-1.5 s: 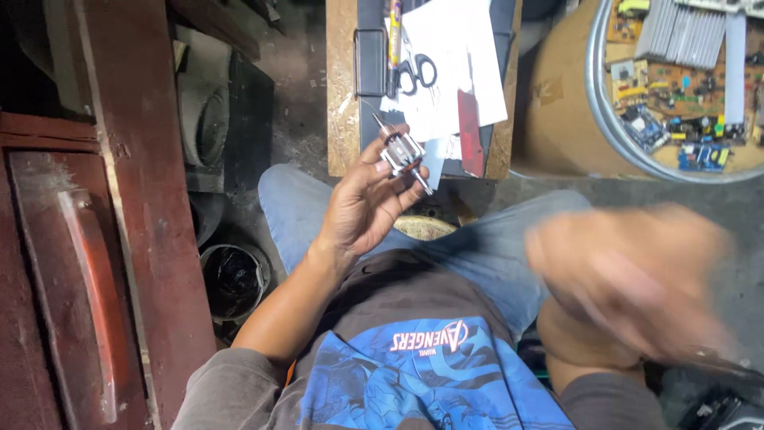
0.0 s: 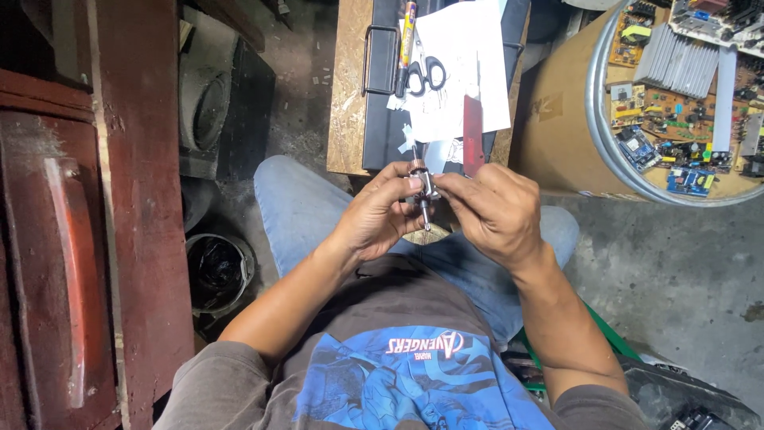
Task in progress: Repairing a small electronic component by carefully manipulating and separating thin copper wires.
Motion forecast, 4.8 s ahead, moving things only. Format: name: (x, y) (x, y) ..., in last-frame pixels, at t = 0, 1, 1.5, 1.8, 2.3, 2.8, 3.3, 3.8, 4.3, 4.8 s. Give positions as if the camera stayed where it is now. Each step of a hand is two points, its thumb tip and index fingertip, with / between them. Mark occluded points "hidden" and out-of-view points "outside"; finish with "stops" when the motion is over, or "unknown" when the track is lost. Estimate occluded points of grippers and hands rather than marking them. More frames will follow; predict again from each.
small motor armature with copper windings: (421, 185) (425, 192) (427, 195) (426, 198) (425, 196) (424, 198) (414, 184) (408, 169) (411, 167) (413, 183)
left hand: (418, 185)/(417, 174) (427, 206)/(424, 170) (420, 208)/(429, 168) (420, 216)/(434, 178) (416, 216)/(433, 182) (414, 216)/(431, 180) (397, 198)/(421, 156) (390, 180)/(418, 145) (395, 177)/(415, 147) (411, 176)/(411, 169)
right hand: (446, 187)/(439, 180) (443, 180)/(444, 178) (455, 182)/(464, 179) (455, 179)/(472, 182) (448, 184)/(464, 188) (451, 183)/(466, 187) (442, 185)/(442, 177) (443, 192)/(438, 184) (437, 198)/(427, 189) (428, 189)/(429, 183)

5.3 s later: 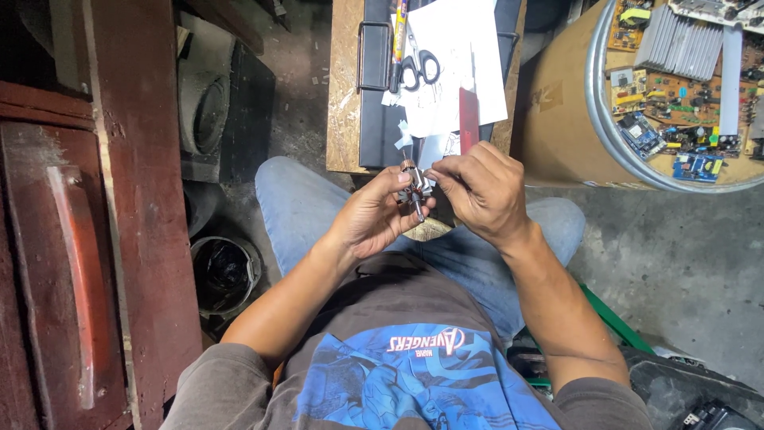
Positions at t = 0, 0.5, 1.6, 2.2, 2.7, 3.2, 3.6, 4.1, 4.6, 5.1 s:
small motor armature with copper windings: (413, 185) (418, 189) (418, 189) (415, 187) (407, 168) (408, 169) (406, 182) (412, 185) (412, 185) (418, 188)
left hand: (411, 177)/(412, 174) (418, 190)/(419, 173) (409, 206)/(421, 169) (404, 205)/(414, 163) (389, 182)/(412, 142) (394, 170)/(404, 149) (402, 172)/(401, 169) (410, 175)/(409, 174) (411, 176)/(411, 174) (419, 193)/(417, 169)
right hand: (433, 168)/(434, 168) (430, 168)/(432, 165) (441, 166)/(461, 174) (440, 173)/(453, 181) (440, 187)/(432, 180) (438, 193)/(432, 187) (432, 178)/(440, 175) (432, 166)/(450, 167) stops

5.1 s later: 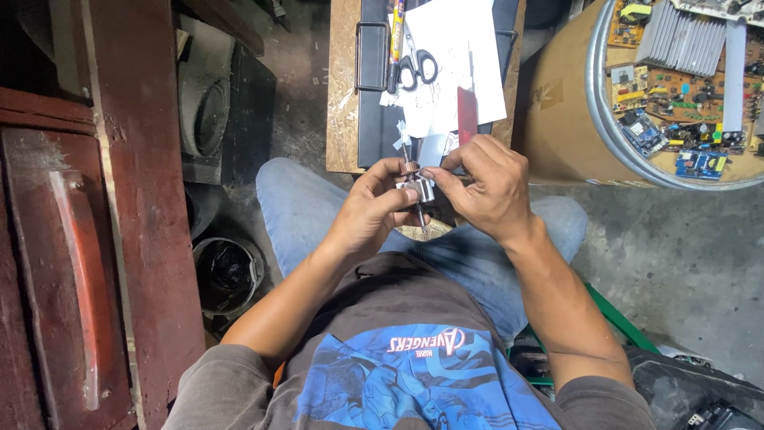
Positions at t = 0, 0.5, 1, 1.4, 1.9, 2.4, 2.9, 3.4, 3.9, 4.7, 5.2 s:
left hand: (416, 193)/(414, 169) (409, 209)/(417, 171) (407, 211)/(417, 176) (407, 213)/(418, 177) (404, 210)/(414, 176) (407, 211)/(420, 180) (407, 211)/(421, 185) (406, 211)/(419, 182) (408, 213)/(423, 185) (406, 212)/(420, 183) (405, 211)/(418, 180)
right hand: (429, 165)/(449, 168) (442, 159)/(463, 170) (444, 161)/(463, 171) (443, 161)/(462, 171) (449, 162)/(470, 174) (449, 160)/(469, 172) (447, 159)/(467, 171) stops

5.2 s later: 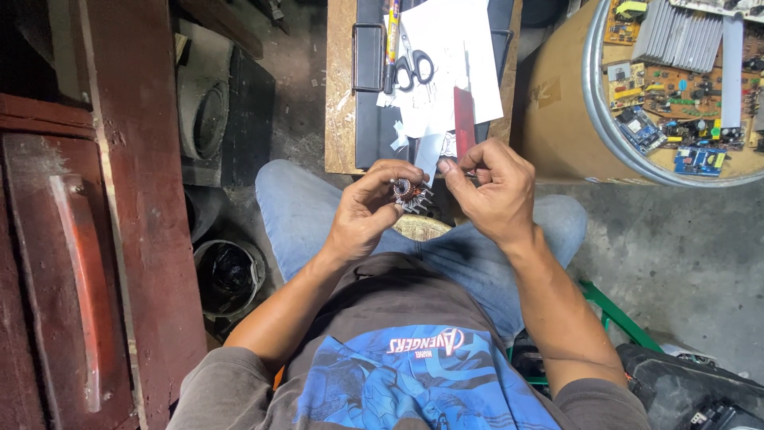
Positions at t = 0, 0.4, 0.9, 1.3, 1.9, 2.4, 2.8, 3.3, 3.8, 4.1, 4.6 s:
small motor armature with copper windings: (412, 195) (411, 194) (409, 192) (400, 184) (397, 170) (402, 167) (405, 173) (409, 185) (411, 188) stops
left hand: (405, 211)/(417, 180) (403, 214)/(417, 179) (398, 208)/(410, 171) (385, 199)/(399, 154) (382, 187)/(399, 144) (386, 183)/(408, 144) (388, 173)/(402, 154) (405, 176)/(406, 172) (409, 179)/(409, 176) (411, 185)/(410, 176) (417, 192)/(416, 168)
right hand: (445, 160)/(462, 171) (446, 158)/(463, 169) (448, 163)/(467, 175) (445, 180)/(464, 190) (435, 200)/(432, 196) (433, 199)/(428, 198) (434, 195)/(429, 193) (428, 185)/(426, 181) (427, 174)/(427, 172) stops

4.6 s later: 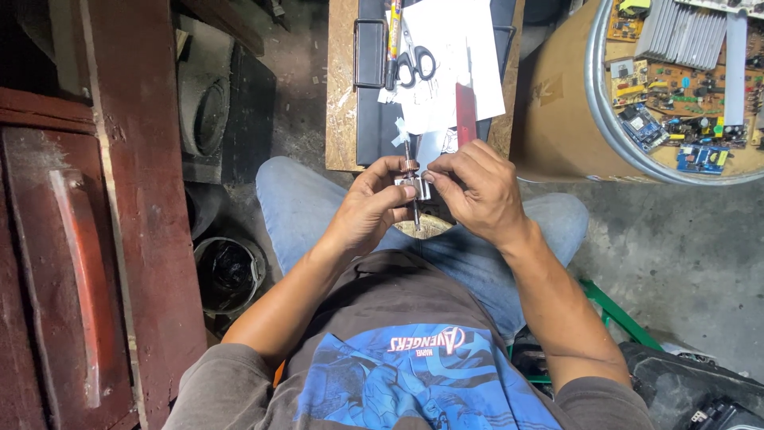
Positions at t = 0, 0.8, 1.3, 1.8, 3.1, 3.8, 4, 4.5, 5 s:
small motor armature with copper windings: (413, 188) (418, 174) (419, 172) (417, 178) (401, 167) (406, 162) (405, 166) (409, 177) (403, 168)
left hand: (416, 189)/(416, 165) (427, 198)/(421, 143) (423, 194)/(418, 144) (410, 200)/(420, 157) (390, 187)/(399, 139) (392, 177)/(406, 139) (393, 176)/(400, 151) (406, 175)/(404, 163) (392, 178)/(406, 149)
right hand: (430, 170)/(431, 169) (435, 168)/(438, 167) (438, 157)/(442, 158) (444, 161)/(457, 165) (435, 172)/(425, 165) (435, 182)/(423, 180) (429, 186)/(416, 179) (426, 174)/(427, 169) (451, 184)/(453, 180)

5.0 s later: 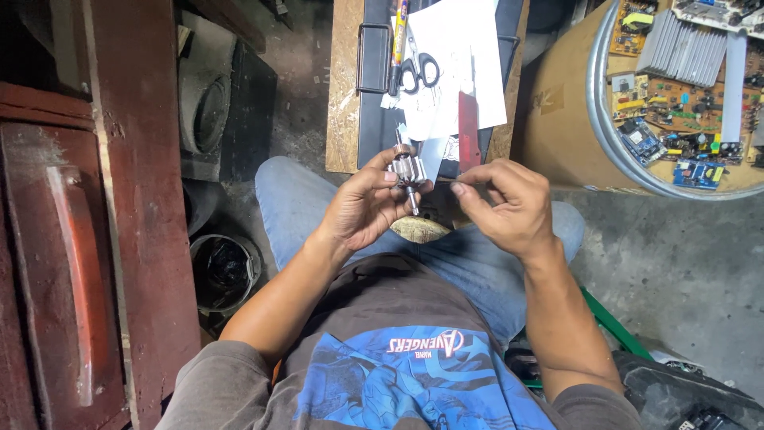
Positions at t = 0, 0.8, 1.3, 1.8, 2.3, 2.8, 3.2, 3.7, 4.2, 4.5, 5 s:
small motor armature with copper windings: (408, 170) (422, 183) (416, 181) (424, 182) (431, 187) (435, 189) (436, 185) (440, 193) (440, 196) (433, 187) (433, 186)
left hand: (397, 179)/(412, 151) (421, 192)/(423, 166) (415, 179)/(414, 165) (423, 182)/(420, 172) (430, 189)/(427, 180) (434, 191)/(433, 179) (432, 191)/(438, 177) (435, 203)/(444, 173) (438, 207)/(448, 179) (428, 201)/(440, 165) (427, 203)/(443, 160)
right hand: (456, 188)/(458, 183) (506, 111)/(509, 109) (509, 107)/(516, 105) (491, 111)/(497, 112) (498, 87)/(504, 90) (496, 89)/(505, 91) (509, 81)/(513, 84) (494, 88)/(501, 91) (500, 91)/(506, 96) (517, 100)/(522, 101) (515, 113)/(521, 113)

